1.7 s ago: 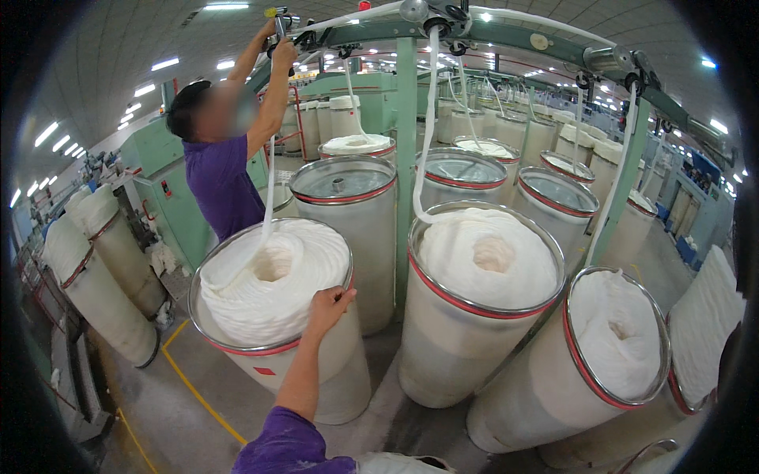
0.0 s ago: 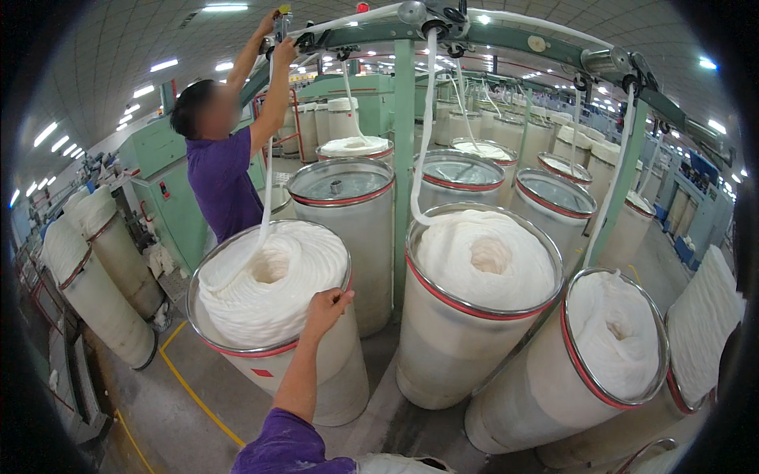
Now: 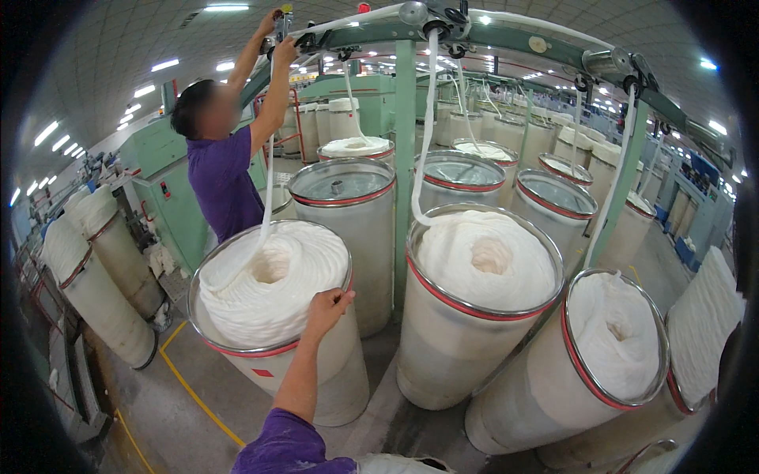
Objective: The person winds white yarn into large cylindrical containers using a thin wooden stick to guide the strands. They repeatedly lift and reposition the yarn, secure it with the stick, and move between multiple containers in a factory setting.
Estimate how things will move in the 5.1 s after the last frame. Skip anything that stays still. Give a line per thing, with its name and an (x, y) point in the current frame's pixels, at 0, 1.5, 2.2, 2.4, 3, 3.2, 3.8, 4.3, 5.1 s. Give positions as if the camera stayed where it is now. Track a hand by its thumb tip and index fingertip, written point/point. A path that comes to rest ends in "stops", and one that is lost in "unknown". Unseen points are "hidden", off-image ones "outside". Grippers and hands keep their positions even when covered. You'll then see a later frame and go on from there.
red-rimmed can heaped with white yarn: (650, 459) hidden hidden hidden hidden hidden outside hidden hidden
left hand: (352, 294)/(345, 305) (353, 293)/(347, 304) (353, 293)/(347, 304) (353, 293)/(348, 303) (353, 294)/(347, 303) (353, 294)/(347, 304) (352, 293)/(343, 305) (339, 289)/(334, 296) (468, 436)/(460, 431)
right hand: (609, 473)/outside outside outside (609, 473)/outside outside outside (614, 473)/outside outside outside

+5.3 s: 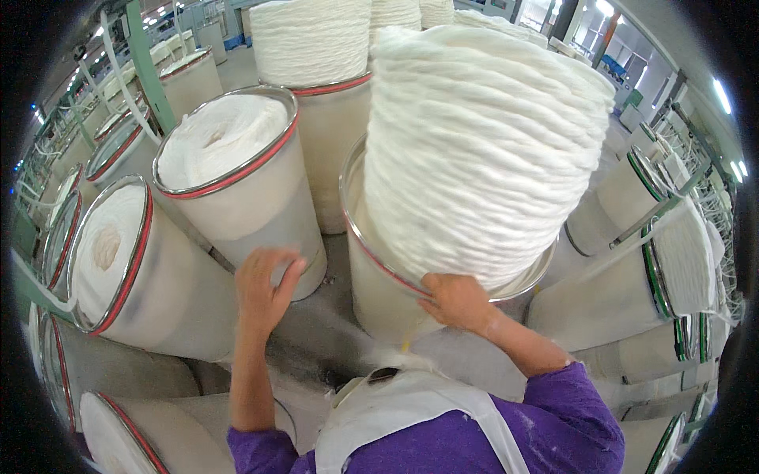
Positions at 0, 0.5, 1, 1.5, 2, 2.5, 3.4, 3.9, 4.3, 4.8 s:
red-rimmed can heaped with white yarn: (463, 196) (470, 212) (455, 203) (440, 190) (439, 203) (431, 220) stops
left hand: (299, 265)/(291, 253) (515, 138)/(491, 92) (469, 306)/(456, 268) (641, 150)/(637, 130) (673, 172)/(659, 151) (357, 425)/(340, 416) outside (162, 468)/(167, 457) (147, 413)/(140, 410) (147, 417)/(141, 414)
right hand: (421, 304)/(427, 285) (599, 121)/(574, 100) (515, 322)/(517, 260) (473, 302)/(484, 235) (485, 290)/(498, 229) (530, 364)/(532, 361) (288, 446)/(278, 437) (330, 286)/(325, 271) (385, 245)/(387, 238) (373, 254)/(382, 241)

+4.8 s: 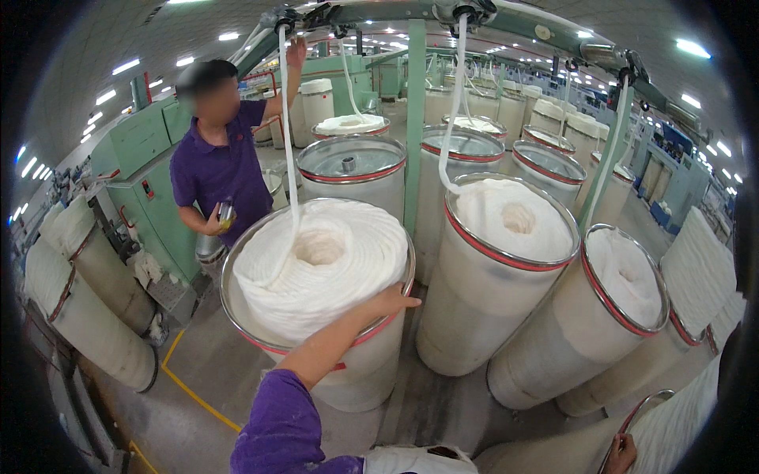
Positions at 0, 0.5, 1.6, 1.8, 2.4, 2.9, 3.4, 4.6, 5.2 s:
left hand: (421, 303)/(403, 286) (422, 303)/(403, 285) (421, 302)/(402, 288) (421, 302)/(403, 289) (422, 302)/(404, 286) (423, 302)/(406, 287) (417, 303)/(399, 285) (415, 304)/(399, 269) (416, 305)/(402, 268)

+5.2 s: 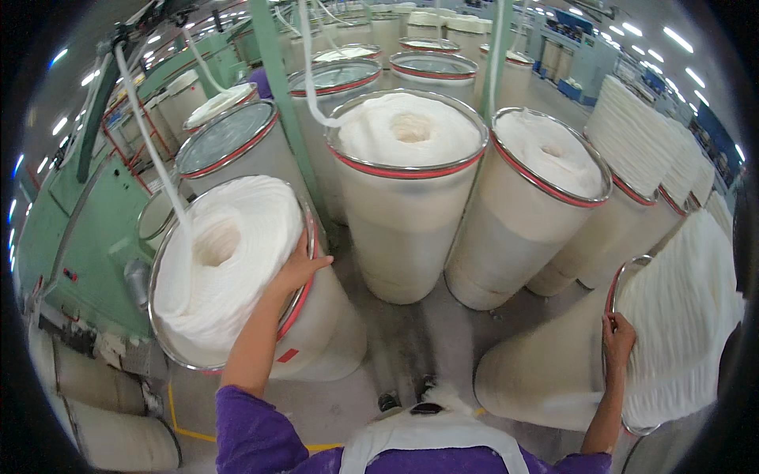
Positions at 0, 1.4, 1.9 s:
left hand: (331, 260)/(304, 227) (545, 433)/(539, 429) (645, 374)/(640, 371)
right hand: (606, 317)/(610, 318) (613, 468)/(613, 465) (640, 460)/(637, 463)

